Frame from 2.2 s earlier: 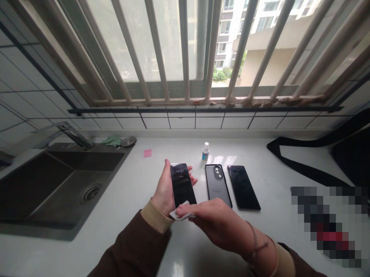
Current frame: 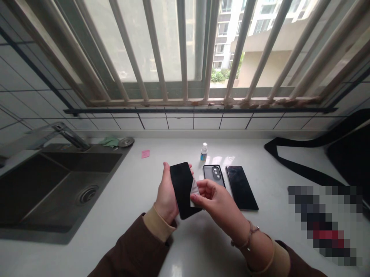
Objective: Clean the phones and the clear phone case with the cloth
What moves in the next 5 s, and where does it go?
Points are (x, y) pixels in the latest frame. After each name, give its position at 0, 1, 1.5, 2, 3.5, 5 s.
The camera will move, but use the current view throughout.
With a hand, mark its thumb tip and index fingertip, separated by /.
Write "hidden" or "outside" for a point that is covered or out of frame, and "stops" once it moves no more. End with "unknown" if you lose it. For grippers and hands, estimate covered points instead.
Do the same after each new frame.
black smartphone with silver edge: (185, 190) (201, 198) (200, 204) (199, 208) (182, 186) (194, 186)
small light gray cloth: (195, 193) (209, 182) (198, 185) (214, 173) (197, 202) (200, 197)
left hand: (167, 163)/(189, 166) (185, 168)/(207, 171) (191, 170)/(206, 177) (191, 172)/(215, 191) (167, 161)/(188, 167) (200, 214)/(200, 166)
right hand: (190, 197)/(191, 189) (210, 175)/(203, 184) (199, 190)/(192, 182) (212, 174)/(215, 174) (196, 190)/(193, 200) (199, 189)/(198, 194)

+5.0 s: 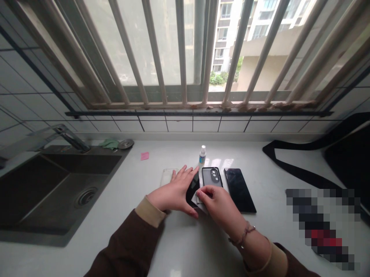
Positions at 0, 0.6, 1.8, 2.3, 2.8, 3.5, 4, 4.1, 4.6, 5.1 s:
small light gray cloth: (198, 199) (198, 192) (203, 188) (201, 185) (201, 188) (215, 189) (212, 181) (209, 182) (200, 190) (219, 167)
black-rimmed translucent phone case: (213, 189) (213, 189) (213, 189) (213, 189) (213, 189) (213, 189) (210, 182) (206, 184) (196, 195) (193, 202)
left hand: (197, 217)/(199, 168) (194, 210)/(202, 166) (198, 177)/(196, 185) (200, 180)/(199, 184) (190, 172)/(191, 177) (192, 175)/(194, 180) (189, 172)/(189, 171) (189, 172)/(190, 168) (180, 174)/(203, 172) (183, 169)/(202, 173)
right hand: (197, 192)/(196, 197) (203, 183)/(202, 188) (214, 171)/(195, 181) (205, 178)/(201, 183) (206, 179)/(204, 186) (221, 182)/(222, 185) (218, 176)/(216, 178) (215, 176)/(212, 178) (206, 181)/(202, 185) (221, 172)/(217, 166)

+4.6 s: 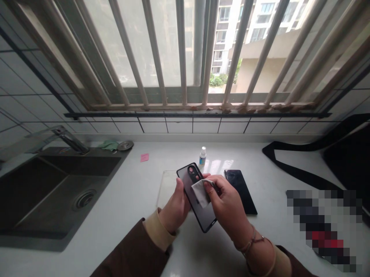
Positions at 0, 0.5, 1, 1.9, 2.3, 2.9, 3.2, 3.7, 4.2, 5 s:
small light gray cloth: (201, 192) (220, 169) (197, 182) (182, 215) (209, 184) (188, 195) (184, 213) (219, 170) (193, 193) (213, 181)
black-rimmed translucent phone case: (197, 197) (194, 204) (201, 215) (183, 194) (188, 197) (192, 200) (181, 194) (190, 203) stops
left hand: (180, 176)/(204, 174) (184, 171)/(203, 175) (194, 176)/(210, 180) (171, 167)/(192, 177) (178, 169)/(198, 180) (183, 172)/(201, 180) (169, 169)/(188, 174) (184, 172)/(203, 182) (184, 172)/(203, 179) (179, 170)/(195, 178)
right hand: (207, 183)/(203, 187) (222, 174)/(218, 167) (202, 193)/(191, 184) (187, 223)/(179, 226) (213, 173)/(206, 175) (197, 202)/(182, 197) (193, 215)/(179, 224) (222, 175)/(218, 166) (201, 200)/(188, 195) (214, 175)/(212, 172)

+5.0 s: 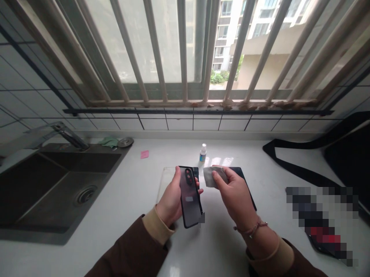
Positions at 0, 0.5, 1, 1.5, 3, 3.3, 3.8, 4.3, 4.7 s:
small light gray cloth: (213, 178) (201, 184) (195, 188) (193, 204) (204, 188) (202, 193) (205, 187) (195, 213) (191, 219)
black-rimmed translucent phone case: (190, 197) (201, 210) (190, 196) (181, 190) (200, 210) (196, 204) (199, 210) (181, 190) (184, 192)
left hand: (179, 167)/(195, 175) (192, 173)/(206, 178) (174, 167)/(193, 175) (165, 167)/(182, 170) (191, 173)/(206, 178) (189, 172)/(199, 177) (193, 175)/(205, 179) (171, 166)/(186, 170) (174, 166)/(191, 172)
right hand: (215, 172)/(212, 168) (203, 186)/(195, 183) (199, 193)/(193, 196) (195, 204)/(191, 205) (211, 186)/(200, 182) (211, 195)/(200, 192) (207, 187)/(199, 187) (203, 214)/(191, 213) (184, 221)/(186, 218)

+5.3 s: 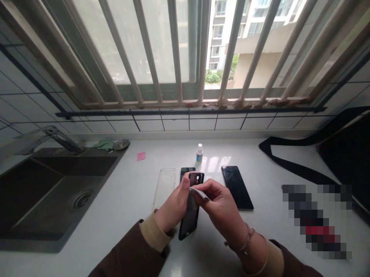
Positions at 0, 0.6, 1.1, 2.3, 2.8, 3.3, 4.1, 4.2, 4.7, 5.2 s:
small light gray cloth: (198, 196) (197, 193) (195, 198) (204, 190) (199, 197) (216, 173) (215, 171) (203, 182) (191, 185) (177, 213)
black-rimmed translucent phone case: (191, 206) (194, 218) (190, 204) (190, 198) (191, 191) (190, 202) (193, 210) (194, 210) (190, 201) (176, 190)
left hand: (188, 177)/(202, 176) (192, 177)/(206, 183) (182, 170)/(192, 176) (176, 168)/(192, 172) (189, 175)/(191, 170) (187, 173)/(200, 170) (195, 178)/(211, 186) (195, 178)/(210, 188) (186, 174)/(201, 180) (167, 166)/(183, 168)
right hand: (191, 196)/(195, 193) (200, 190)/(195, 195) (200, 196)/(195, 202) (198, 191)/(200, 188) (199, 200)/(193, 193) (213, 174)/(209, 172) (213, 173)/(207, 170) (206, 180)/(199, 172) (200, 191)/(186, 180) (185, 222)/(169, 213)

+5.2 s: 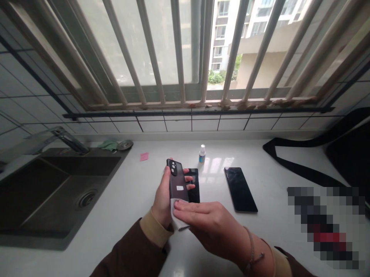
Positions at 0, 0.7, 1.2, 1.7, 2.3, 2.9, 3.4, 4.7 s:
small light gray cloth: (179, 215) (205, 183) (183, 211) (206, 177) (203, 184) (190, 201) (197, 207) (201, 188)
black-rimmed translucent phone case: (178, 191) (191, 205) (177, 186) (191, 199) (178, 185) (175, 183) (181, 185) (196, 188)
left hand: (170, 167)/(186, 169) (192, 175)/(202, 170) (169, 166)/(177, 160) (186, 172)/(202, 172) (166, 167)/(181, 166) (162, 167)/(176, 168) (172, 167)/(189, 171) (196, 177)/(193, 163)
right hand: (188, 223)/(172, 214) (209, 184)/(199, 172) (192, 216)/(177, 212) (210, 185)/(201, 173) (205, 190)/(196, 180) (198, 208)/(185, 197) (201, 209)/(190, 201) (205, 183)/(200, 186)

